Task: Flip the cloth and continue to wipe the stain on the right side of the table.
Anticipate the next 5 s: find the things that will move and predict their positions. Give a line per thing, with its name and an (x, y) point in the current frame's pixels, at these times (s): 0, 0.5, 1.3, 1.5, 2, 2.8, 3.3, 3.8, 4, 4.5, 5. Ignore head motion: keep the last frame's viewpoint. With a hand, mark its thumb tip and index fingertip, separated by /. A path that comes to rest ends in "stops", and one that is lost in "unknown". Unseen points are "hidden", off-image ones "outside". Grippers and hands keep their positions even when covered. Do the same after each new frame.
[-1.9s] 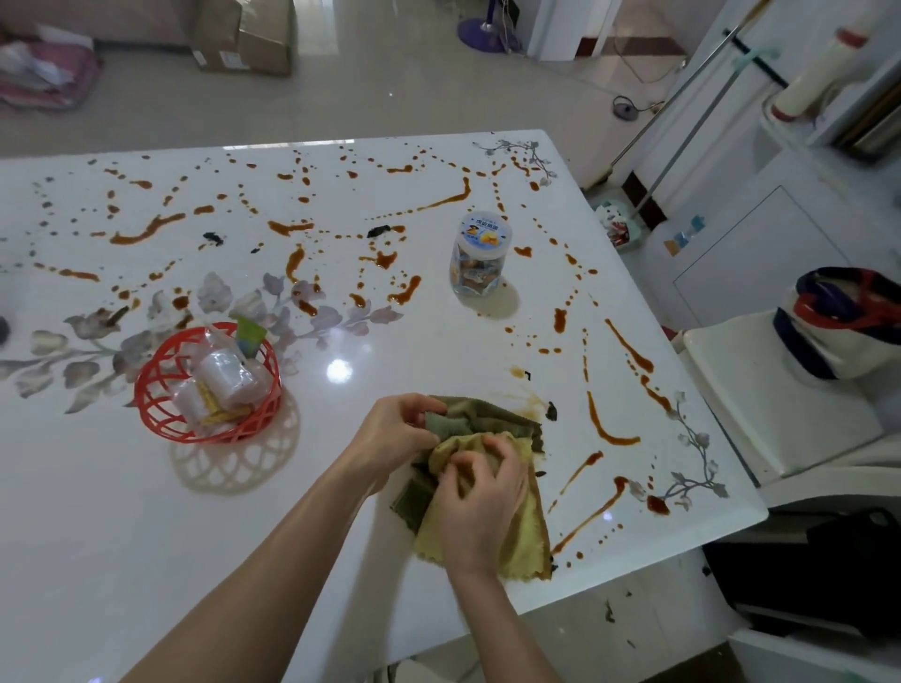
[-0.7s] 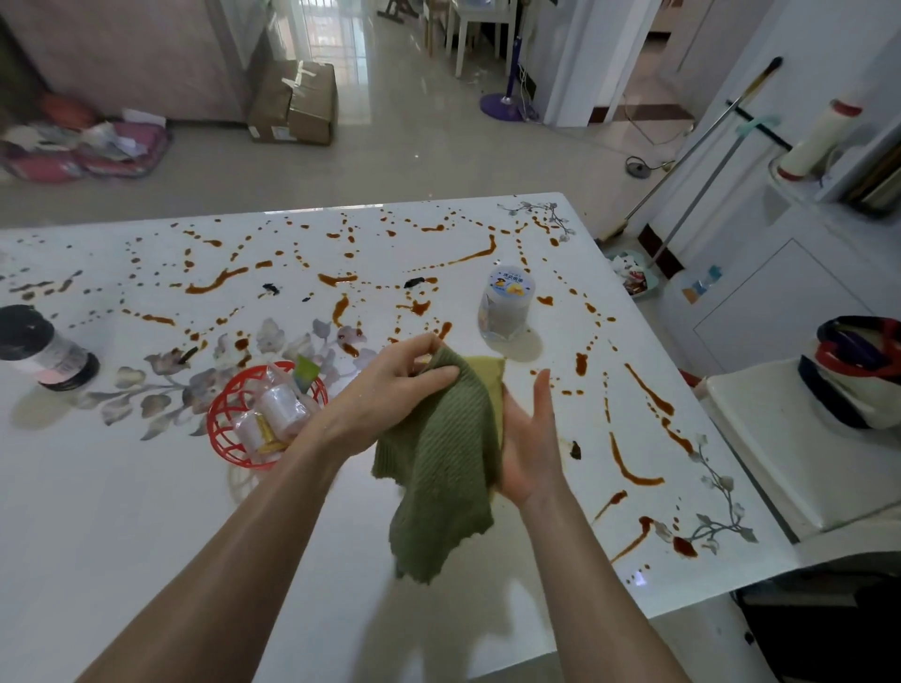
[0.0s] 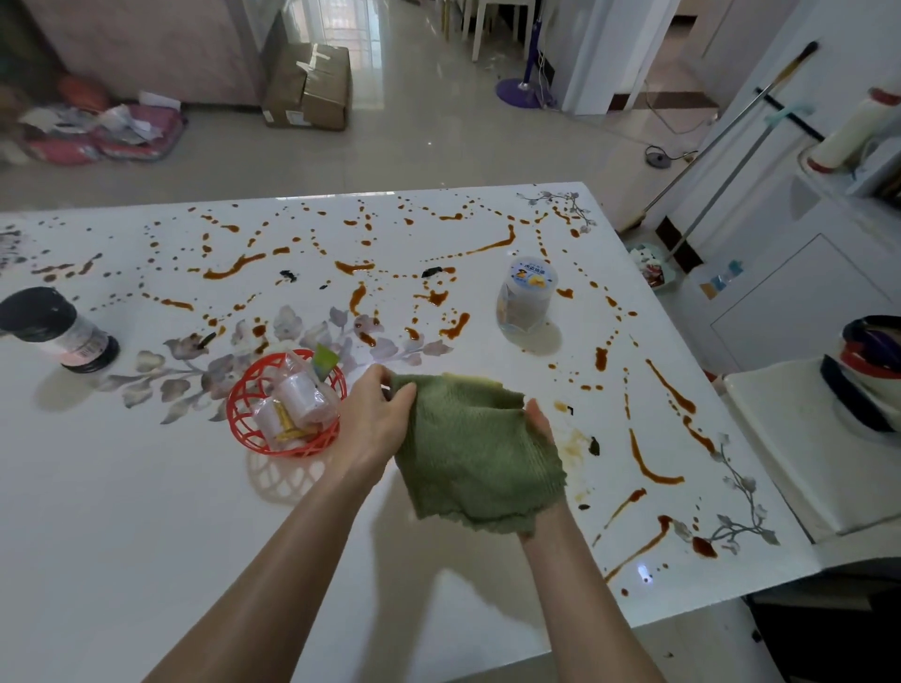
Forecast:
yellow and green cleaning cloth: (474, 451) (453, 484) (435, 514) (433, 523) (436, 526) (423, 536) (452, 567) (495, 599) (533, 572) (596, 568) (638, 550)
left hand: (410, 374)/(403, 385) (362, 407)/(372, 423) (382, 510)/(368, 510) (409, 485)/(400, 483) (356, 513)/(343, 492) (344, 508)/(349, 493) (335, 522)/(346, 508) (381, 536)/(395, 524) (402, 530)/(417, 521) (470, 524)/(484, 517) (469, 530)/(482, 517)
right hand: (515, 399)/(480, 417) (427, 523)/(393, 487) (410, 512)/(435, 467) (461, 482)/(477, 445) (378, 512)/(406, 465) (353, 535)/(392, 487) (370, 558)/(392, 508) (430, 632)/(437, 562) (468, 583)/(500, 511) (548, 600)/(541, 545) (610, 580)/(587, 539)

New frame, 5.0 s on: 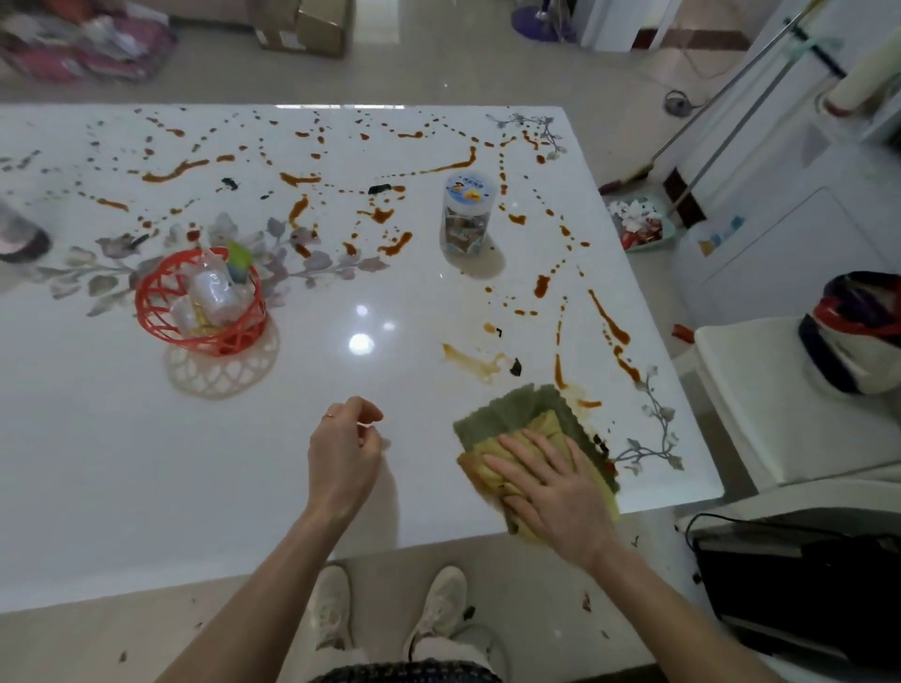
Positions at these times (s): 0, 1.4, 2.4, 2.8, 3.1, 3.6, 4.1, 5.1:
yellow and green cleaning cloth: (538, 462) (477, 340) (434, 329) (369, 333) (327, 293) (363, 288) (381, 267) (393, 309)
left hand: (367, 429)/(381, 417) (349, 379)/(360, 364) (307, 343)/(319, 330) (309, 328)/(315, 321) (301, 327)/(304, 323) (312, 328)/(314, 320) (316, 329)/(323, 318) (309, 344)/(306, 308)
right hand: (506, 486)/(492, 450) (440, 344)/(439, 311) (391, 323)/(413, 289) (324, 342)/(321, 312) (283, 314)/(272, 291) (322, 292)/(323, 265) (336, 256)/(360, 225) (350, 296)/(385, 271)

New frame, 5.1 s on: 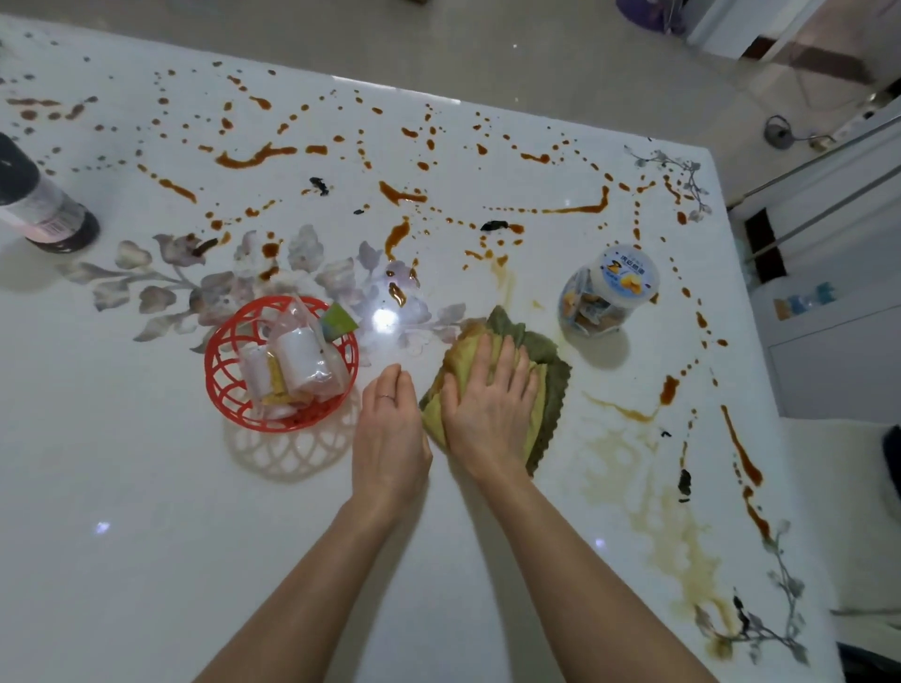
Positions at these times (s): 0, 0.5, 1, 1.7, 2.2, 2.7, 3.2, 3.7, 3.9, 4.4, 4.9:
yellow and green cleaning cloth: (497, 394) (503, 327) (508, 374) (557, 410) (601, 448) (578, 503) (555, 570) (619, 611) (639, 621) (697, 629) (730, 611)
left hand: (396, 425)/(396, 376) (395, 431)/(395, 378) (399, 432)/(397, 379) (397, 434)/(396, 380) (397, 434)/(398, 378) (396, 434)/(395, 381) (454, 467)/(456, 423) (502, 558)/(507, 510) (521, 576)/(526, 526) (559, 594)/(562, 539) (567, 583)/(558, 537)
right hand: (452, 373)/(491, 339) (462, 300)/(511, 276) (470, 347)/(512, 320) (511, 394)/(541, 361) (557, 428)/(585, 396) (528, 477)/(566, 436) (495, 569)/(515, 503) (565, 637)/(561, 565) (582, 629)/(582, 560) (646, 643)/(638, 582) (674, 608)/(676, 548)

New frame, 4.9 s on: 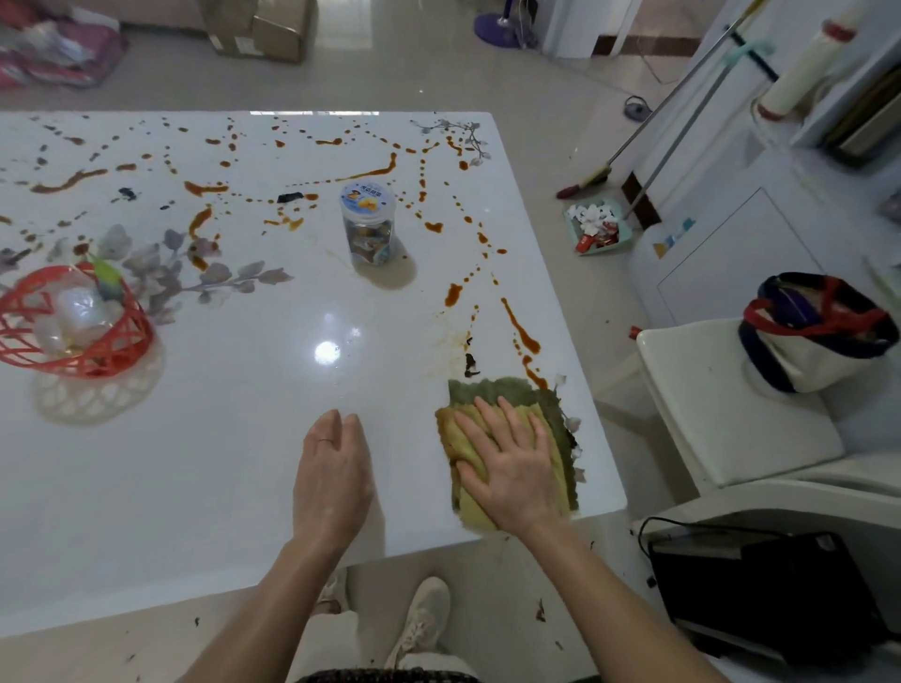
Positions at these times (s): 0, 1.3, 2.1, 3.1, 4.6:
yellow and green cleaning cloth: (508, 451) (564, 437) (552, 467) (460, 467) (422, 376)
left hand: (352, 454)/(347, 421) (354, 458)/(350, 421) (355, 459)/(348, 423) (348, 489)/(347, 446) (312, 383)/(320, 365)
right hand: (460, 459)/(461, 414) (532, 411)/(564, 381) (497, 447)/(538, 422) (406, 479)/(427, 440) (367, 391)/(382, 350)

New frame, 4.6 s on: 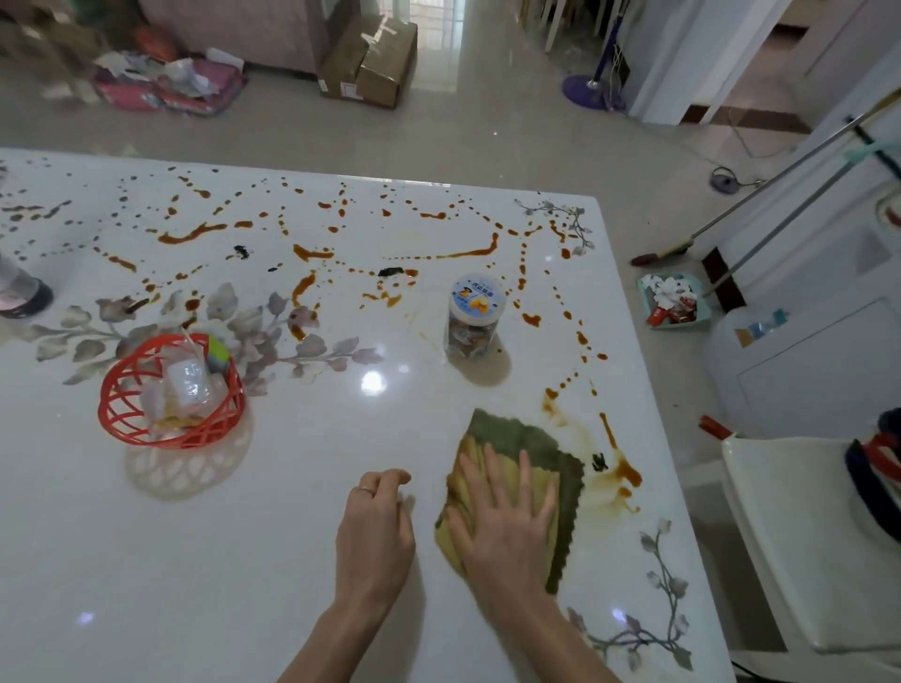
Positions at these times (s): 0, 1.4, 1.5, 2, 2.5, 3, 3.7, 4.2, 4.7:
yellow and green cleaning cloth: (511, 499) (610, 554) (613, 558) (657, 617) (678, 587) (668, 537) (648, 486) (645, 433) (633, 426)
left hand: (399, 498)/(409, 475) (502, 540)/(513, 501) (513, 543)/(522, 505) (566, 573)/(559, 544) (585, 613)/(575, 580) (560, 593)/(557, 547) (565, 552)/(559, 508) (564, 537)/(539, 507) (566, 531)/(537, 485)
right hand: (450, 507)/(468, 458) (553, 559)/(562, 509) (551, 565)/(562, 513) outside/(610, 620) (644, 640)/(626, 562) (641, 562)/(623, 508) (620, 500)/(609, 463) (633, 450)/(607, 420) (621, 446)/(596, 424)

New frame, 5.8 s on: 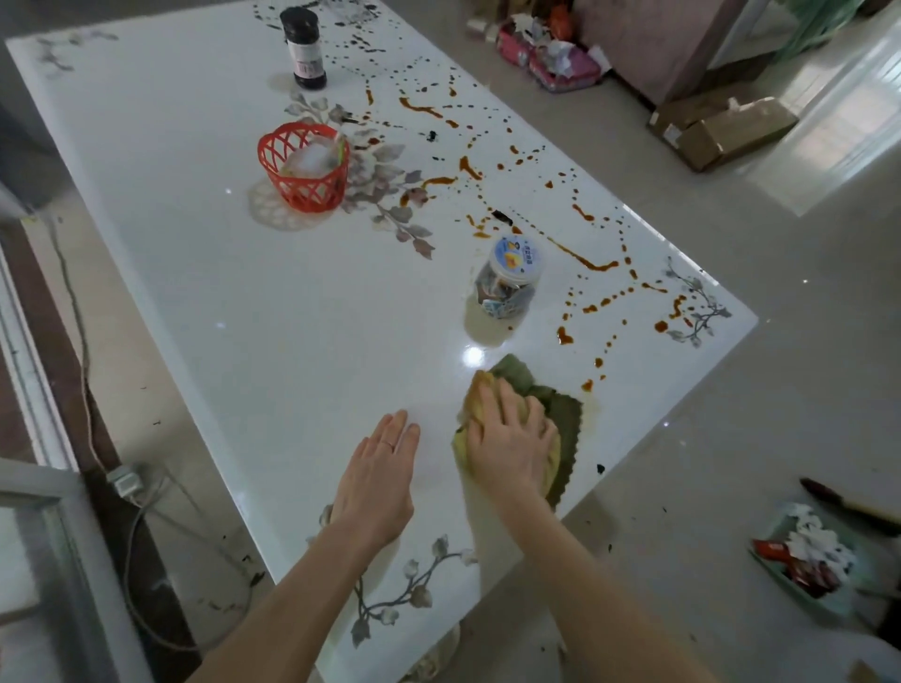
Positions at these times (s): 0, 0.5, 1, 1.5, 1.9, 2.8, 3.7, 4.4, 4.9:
yellow and green cleaning cloth: (517, 430) (543, 446) (599, 445) (585, 448) (601, 403) (550, 368) (578, 363) (616, 404) (615, 423)
left hand: (392, 464)/(412, 406) (443, 481)/(415, 408) (453, 502)/(414, 412) (455, 490)/(416, 410) (503, 431)/(443, 372) (507, 433)/(443, 372) (508, 434)/(444, 371) (559, 424)/(506, 355) (557, 426)/(503, 357)
right hand: (475, 412)/(488, 377) (503, 442)/(511, 412) (568, 434)/(580, 413) (553, 438)/(561, 415) (568, 403)/(566, 379) (511, 363)/(505, 328) (543, 350)/(542, 319) (581, 397)/(582, 367) (580, 421)/(585, 390)

